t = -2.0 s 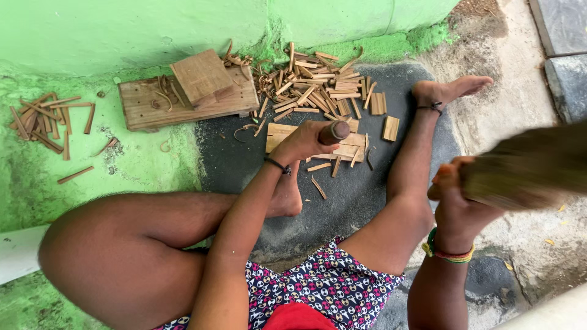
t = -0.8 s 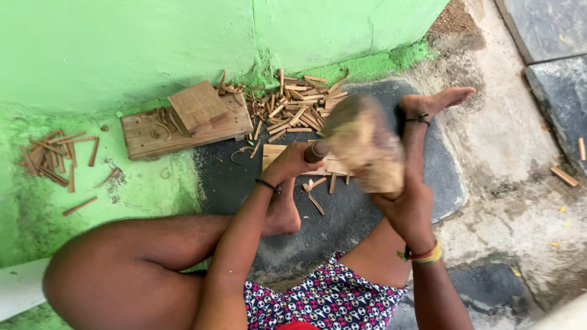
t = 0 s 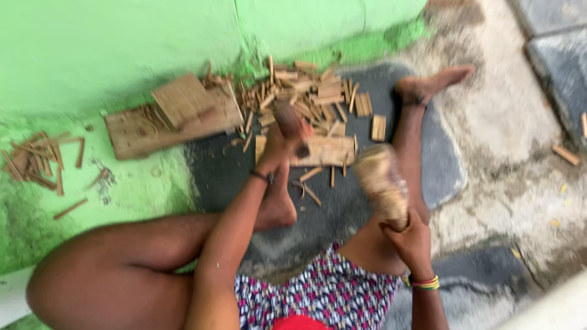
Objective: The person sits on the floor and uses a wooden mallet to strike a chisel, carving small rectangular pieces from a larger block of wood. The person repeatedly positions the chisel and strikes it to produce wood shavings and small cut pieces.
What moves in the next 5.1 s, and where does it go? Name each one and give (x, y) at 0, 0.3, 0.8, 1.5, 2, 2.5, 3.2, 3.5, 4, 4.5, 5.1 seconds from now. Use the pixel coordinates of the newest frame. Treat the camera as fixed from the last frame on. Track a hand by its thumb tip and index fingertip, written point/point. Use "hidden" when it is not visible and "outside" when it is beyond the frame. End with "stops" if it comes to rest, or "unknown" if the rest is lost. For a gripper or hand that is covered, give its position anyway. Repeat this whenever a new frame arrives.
wooden-handled chisel: (292, 126) (285, 97) (335, 126) (312, 109) (312, 104) (334, 135) (331, 115) (325, 126) (329, 118) (317, 125) (308, 128)
wooden mallet: (383, 188) (440, 208) (441, 210) (442, 205) (443, 211) (473, 203) (534, 191) (381, 137) (456, 97) (442, 100) (376, 132)
left hand: (308, 131)/(304, 126) (285, 96)/(282, 80) (345, 138)/(338, 114) (329, 116)/(315, 99) (333, 104)/(316, 89) (345, 157)/(351, 135) (343, 132)/(338, 125) (343, 140)/(336, 122) (339, 134)/(330, 124) (330, 139)/(325, 127) (323, 142)/(317, 123)
right hand: (383, 222)/(398, 208) (413, 228)/(411, 229) (416, 228)/(414, 227) (419, 225)/(416, 223) (418, 231)/(415, 230) (427, 222)/(430, 221) (520, 169)/(537, 164) (406, 174)/(427, 157) (416, 156)/(432, 143) (417, 161)/(440, 139) (380, 179)/(397, 158)

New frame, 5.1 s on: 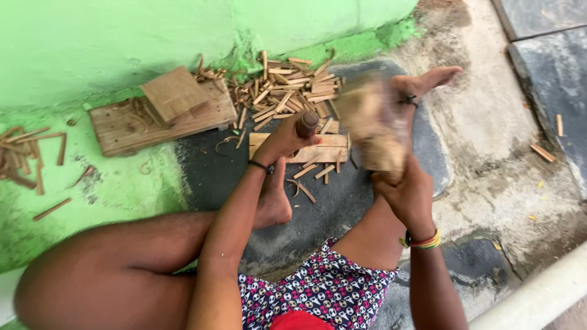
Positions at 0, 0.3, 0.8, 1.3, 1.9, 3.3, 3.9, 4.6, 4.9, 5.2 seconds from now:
wooden-handled chisel: (305, 126) (311, 116) (322, 121) (321, 94) (330, 117) (313, 128) (314, 128) (302, 88) (310, 110) (313, 114)
wooden mallet: (376, 133) (471, 160) (472, 155) (493, 191) (523, 179) (383, 121) (412, 119) (433, 112) (453, 103) (508, 122)
left hand: (321, 141)/(315, 121) (334, 124)/(325, 112) (345, 131)/(330, 114) (345, 107)/(333, 94) (350, 134)/(338, 118) (328, 136)/(321, 125) (332, 133)/(323, 119) (325, 98)/(314, 86) (333, 118)/(322, 102) (335, 124)/(322, 108)
right hand: (379, 179)/(395, 159) (413, 182)/(426, 177) (417, 183)/(439, 175) (439, 185)/(455, 183) (508, 160)/(530, 152) (395, 166)/(423, 109) (400, 163)/(448, 119) (403, 160)/(456, 122) (410, 154)/(475, 116) (446, 148)/(485, 135)

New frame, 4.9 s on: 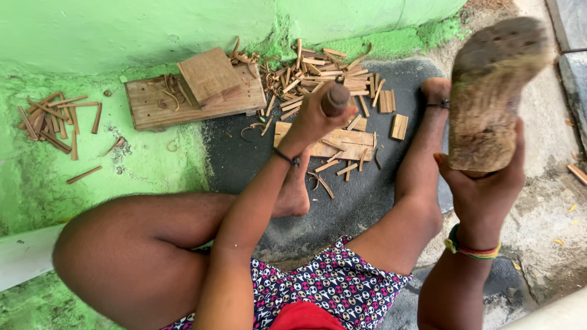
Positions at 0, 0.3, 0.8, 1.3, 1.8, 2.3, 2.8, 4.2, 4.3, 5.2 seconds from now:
wooden-handled chisel: (333, 103) (336, 107) (333, 114) (327, 121) (330, 122) (330, 131) (333, 116) (332, 127) (330, 126) (337, 117)
wooden mallet: (489, 103) (549, 126) (444, 95) (386, 123) (399, 120) (392, 125) (416, 123) (398, 97) (409, 93) (446, 219)
left hand: (356, 112)/(346, 96) (358, 118)/(345, 102) (353, 125)/(344, 106) (342, 135)/(336, 116) (344, 136)/(334, 122) (343, 142)/(338, 129) (354, 126)/(337, 116) (342, 139)/(331, 131) (344, 138)/(337, 126) (366, 130)/(354, 121)
right hand: (437, 155)/(512, 118) (477, 150)/(521, 139) (427, 153)/(483, 106) (406, 171)/(432, 111) (400, 169)/(443, 119) (397, 171)/(431, 119) (409, 169)/(445, 126) (403, 152)/(445, 96) (409, 148)/(461, 86) (420, 239)/(435, 231)

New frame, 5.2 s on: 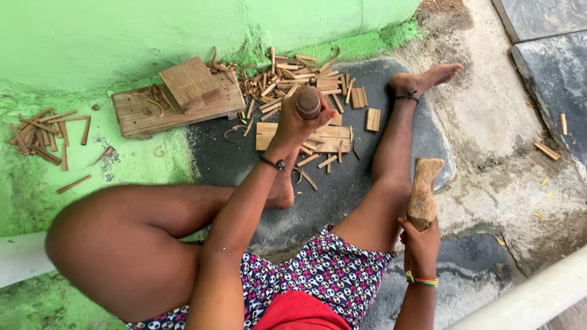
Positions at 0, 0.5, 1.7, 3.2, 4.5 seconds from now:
wooden-handled chisel: (307, 105) (304, 112) (246, 97) (247, 103) (254, 107)
wooden mallet: (423, 195) (403, 199) (413, 174) stops
thin wood stick: (309, 181) (309, 181) (309, 181) (309, 181) (282, 159)
left hand: (334, 114)/(324, 107) (329, 115)/(316, 113) (273, 92)/(262, 94) (272, 101)/(262, 102) (278, 105)/(265, 105)
right hand: (402, 219)/(416, 210) (396, 210)/(409, 204) (310, 146)/(313, 143) (315, 164)/(319, 162) (285, 174)/(287, 171)

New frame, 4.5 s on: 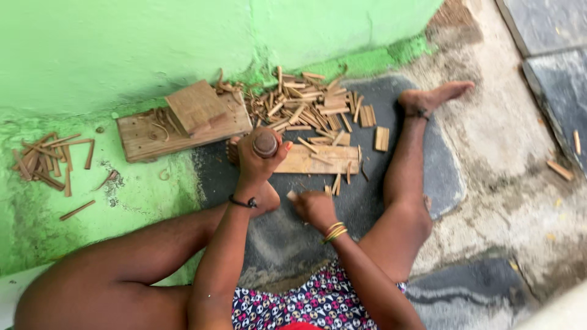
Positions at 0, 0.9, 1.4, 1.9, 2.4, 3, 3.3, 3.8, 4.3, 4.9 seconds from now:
wooden-handled chisel: (265, 145) (253, 147) (248, 146) (276, 152) (286, 165) (274, 162) (266, 150) (265, 154) (283, 162) (281, 159)
small rectangular wood block: (341, 138) (341, 138) (341, 138) (341, 138) (341, 138) (341, 138) (341, 138) (355, 138) (336, 135) (308, 163)
thin wood stick: (293, 197) (302, 136) (299, 128) hidden hidden hidden hidden hidden hidden hidden
curved brown wood sliver: (349, 172) (349, 172) (349, 172) (349, 172) (344, 206) (355, 220) stops
left hand: (289, 142)/(277, 142) (278, 143)/(268, 144) (273, 140)/(264, 141) (295, 151)/(286, 149) (314, 163)/(304, 159) (303, 158)/(295, 156) (290, 147)/(281, 143) (291, 152)/(284, 148) (312, 161)/(302, 158) (312, 157)/(301, 154)
right hand: (296, 200)/(299, 197) (307, 145)/(312, 138) (295, 136)/(301, 128) (362, 170)/(363, 180) (337, 189)/(343, 195) (363, 119)/(362, 124) (345, 145)/(348, 138) (346, 139)/(355, 135) (332, 148)/(332, 147) (304, 166)/(305, 166)

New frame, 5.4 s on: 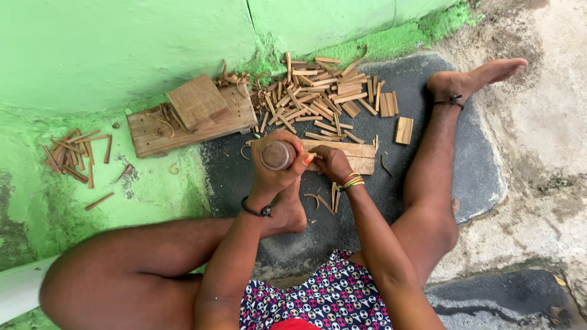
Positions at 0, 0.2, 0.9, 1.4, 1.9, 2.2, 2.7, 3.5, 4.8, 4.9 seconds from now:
wooden-handled chisel: (278, 156) (281, 156) (289, 152) (325, 151) (341, 122) (344, 110) (341, 139) (338, 137) (353, 127) (354, 132)
wooden mallet: (454, 206) (454, 206) (454, 206) (454, 206) (453, 215) (444, 231) (489, 233) (511, 225) outside (569, 152)
left hand: (307, 154)/(298, 151) (310, 154)/(300, 151) (316, 153)/(308, 148) (349, 155)/(337, 146) (366, 126)/(350, 116) (371, 119)/(358, 111) (365, 149)/(355, 135) (359, 148)/(347, 131) (368, 144)/(364, 126) (370, 146)/(365, 127)
right hand: (313, 159)/(310, 151) (313, 159)/(311, 152) (343, 151)/(348, 135) (465, 274)/(464, 272) (413, 277)/(434, 270) (423, 266)/(428, 264) (484, 272)/(473, 267) (461, 248)/(496, 240) (515, 185)/(560, 183) (468, 181)/(514, 172)

